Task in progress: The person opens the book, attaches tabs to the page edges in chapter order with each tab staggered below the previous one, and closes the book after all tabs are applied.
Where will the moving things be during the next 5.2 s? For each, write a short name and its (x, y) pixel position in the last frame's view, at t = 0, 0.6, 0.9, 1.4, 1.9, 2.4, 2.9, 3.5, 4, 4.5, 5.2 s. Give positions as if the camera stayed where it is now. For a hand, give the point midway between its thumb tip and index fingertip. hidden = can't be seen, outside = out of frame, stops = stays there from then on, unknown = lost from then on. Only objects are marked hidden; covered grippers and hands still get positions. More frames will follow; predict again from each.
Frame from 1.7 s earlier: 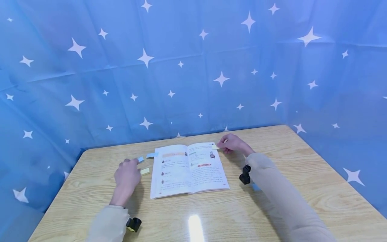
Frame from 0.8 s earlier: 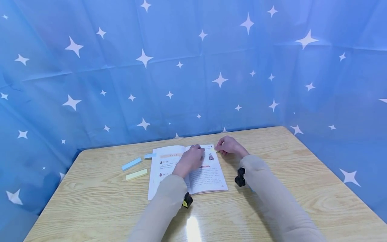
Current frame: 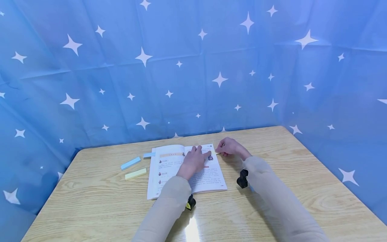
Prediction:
yellow sticky tab: (218, 153) (218, 153) (216, 153) (184, 157) (147, 161) stops
left hand: (213, 157) (215, 158) (215, 157) (213, 157) (196, 169) (177, 184) (177, 184) (176, 183) (170, 159) (182, 173) (182, 177)
right hand: (222, 152) (223, 150) (222, 156) (220, 158) (216, 178) (219, 184) (215, 186) (207, 171) (187, 171) (185, 190) (186, 150)

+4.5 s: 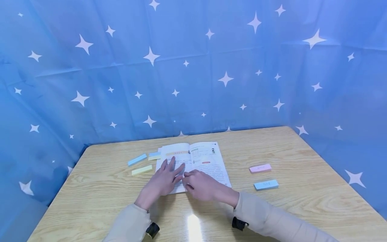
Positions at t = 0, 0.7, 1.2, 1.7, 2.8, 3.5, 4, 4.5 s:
pink sticky note pad: (260, 168) (260, 168) (260, 168) (260, 168) (227, 172) (211, 172) (161, 166) (143, 179)
pink sticky tab: hidden hidden hidden hidden hidden (215, 167) (217, 164) (223, 159)
right hand: (191, 187) (192, 149) (193, 170) (214, 190) (237, 175) (223, 170) (226, 166) (232, 161)

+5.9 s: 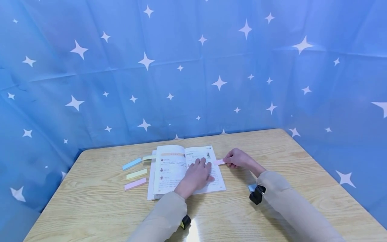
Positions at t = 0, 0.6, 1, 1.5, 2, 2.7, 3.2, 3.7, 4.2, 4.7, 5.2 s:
pink sticky tab: (221, 161) (217, 162) (214, 162) (147, 167) stops
left hand: (217, 172) (220, 170) (220, 170) (205, 177) (181, 186) (180, 186) (173, 179) (180, 182) (185, 187) stops

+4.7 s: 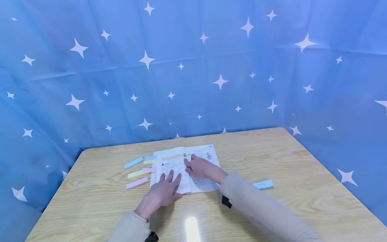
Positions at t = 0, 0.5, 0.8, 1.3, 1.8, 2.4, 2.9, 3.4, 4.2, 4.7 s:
blue sticky note pad: (263, 185) (263, 185) (263, 185) (259, 185) (230, 175) (206, 175) (201, 174) (178, 174) (137, 197) (136, 197)
left hand: (186, 186) (186, 186) (187, 186) (189, 182) (210, 175) (208, 177) (201, 174) (178, 176) (136, 201) (159, 172)
right hand: (190, 165) (196, 200) (231, 186) (263, 187) (236, 178) (212, 177) (209, 172) (214, 169) (222, 169) (222, 165)

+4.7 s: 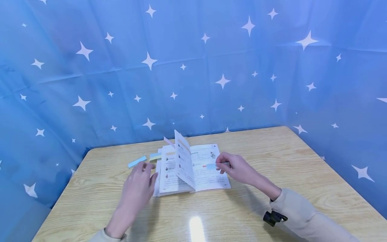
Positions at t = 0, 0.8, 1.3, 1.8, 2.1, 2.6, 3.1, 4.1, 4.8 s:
illustrated paperback book: (192, 169) (192, 169) (192, 169) (192, 169) (192, 169) (192, 169) (191, 168) (196, 170) (204, 168)
blue sticky tab: (215, 166) (225, 167) (226, 171) (227, 172) (228, 171) (232, 171) (232, 171) (232, 171) hidden
left hand: (160, 172) (221, 174) (225, 180) (227, 180) (226, 180) (197, 175) (173, 177) (194, 161) (208, 182)
right hand: (222, 166) (234, 166) (234, 171) (233, 172) (233, 176) (209, 175) (187, 184) (195, 157) (222, 162)

